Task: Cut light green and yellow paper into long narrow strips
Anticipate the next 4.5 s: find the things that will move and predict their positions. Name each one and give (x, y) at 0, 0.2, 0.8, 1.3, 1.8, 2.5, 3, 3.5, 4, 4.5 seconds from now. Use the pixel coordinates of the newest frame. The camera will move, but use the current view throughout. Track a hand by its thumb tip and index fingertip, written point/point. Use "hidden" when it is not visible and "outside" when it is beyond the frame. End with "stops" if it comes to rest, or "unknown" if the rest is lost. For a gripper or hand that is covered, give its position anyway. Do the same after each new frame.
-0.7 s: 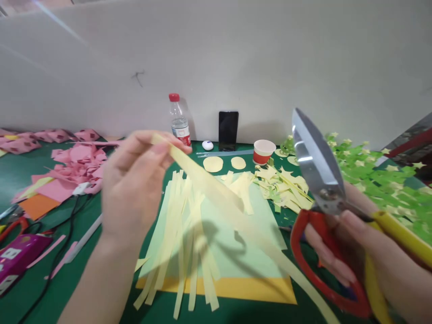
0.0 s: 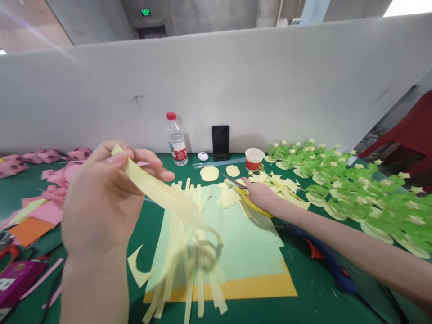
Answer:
long pale yellow paper strips: (172, 200) (166, 226) (181, 229) (195, 214) (191, 246) (192, 240) hidden hidden hidden hidden
blue hot glue gun: (321, 253) (321, 253) (321, 253) (321, 253) (321, 253) (321, 253) (328, 240) (327, 239) (328, 238) (336, 233)
light green paper sheet: (233, 236) (233, 236) (233, 236) (233, 236) (233, 236) (233, 236) (233, 236) (246, 220) stops
left hand: (130, 157)/(134, 164) (144, 158)/(147, 164) (180, 159)/(182, 164) (182, 153)/(184, 158) (188, 166)/(188, 164) (206, 177)/(206, 175) (244, 257)/(242, 238) (232, 249)/(237, 243) (231, 243)/(234, 245) (229, 246)/(238, 242)
right hand: (242, 195)/(242, 188) (238, 193)/(239, 187) (226, 184)/(227, 179) (189, 223)/(189, 247) (187, 286)/(182, 312) unknown

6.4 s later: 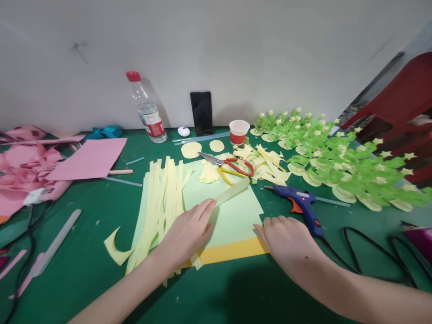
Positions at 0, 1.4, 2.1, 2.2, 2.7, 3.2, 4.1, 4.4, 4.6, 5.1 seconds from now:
light green paper sheet: hidden (215, 239) (213, 235) (211, 237) (227, 283) (227, 147) (220, 175) (221, 162) (214, 179) (216, 190)
light green paper sheet: (208, 193) hidden (207, 203) (207, 203) (207, 203) (167, 260) stops
right hand: (256, 225)/(261, 231) (225, 224)/(230, 231) (217, 238)/(222, 245) (215, 242)/(220, 249) (260, 302)/outside (289, 93)/(287, 103) (283, 122)/(249, 140) (249, 113)/(243, 123) (222, 129)/(213, 135) (226, 153)/(235, 160)

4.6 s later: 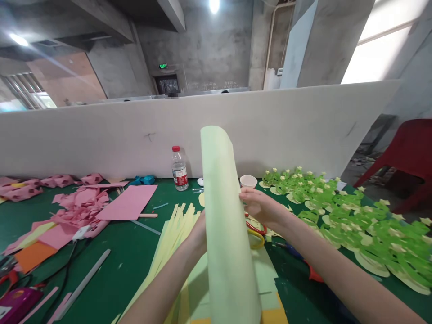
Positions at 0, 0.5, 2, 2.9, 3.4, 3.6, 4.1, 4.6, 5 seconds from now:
light green paper sheet: (228, 229) (229, 240) (246, 239) (246, 234) (246, 236) (245, 241) (219, 271) (239, 319) (231, 320)
left hand: (224, 202)/(230, 201) (227, 208)/(232, 206) (227, 251)/(220, 260) unknown
right hand: (235, 190)/(229, 193) (236, 212)/(243, 217) (269, 212)/(287, 240) (270, 208)/(288, 237) (268, 207)/(281, 229) (278, 197)/(288, 212) (307, 184)/(305, 188) (253, 266)/(255, 282) (277, 253)/(298, 270)

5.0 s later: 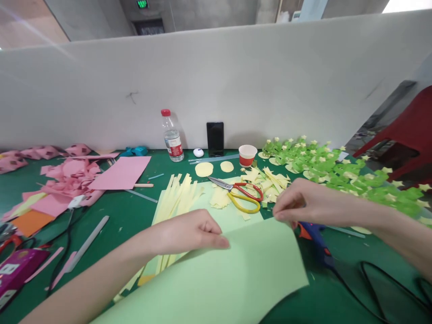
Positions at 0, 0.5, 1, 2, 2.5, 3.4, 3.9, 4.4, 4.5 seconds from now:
light green paper sheet: (226, 274) (231, 286) (236, 286) (243, 288) (288, 286) (262, 264) (254, 241) (251, 235) (251, 235)
left hand: (236, 254)/(200, 240) (250, 257)/(216, 248) (235, 268)/(202, 265) (228, 265)/(200, 267) (197, 224)/(198, 236) (244, 254)/(250, 261) (214, 221)/(218, 230) (208, 216)/(208, 205) (232, 231)/(227, 222)
right hand: (275, 217)/(295, 232) (245, 248)/(246, 267) (261, 228)/(257, 230) (256, 258)/(280, 251) (282, 263)/(309, 280) (256, 251)/(266, 278) (264, 226)/(276, 250) (273, 224)/(262, 234) (267, 222)/(258, 232)

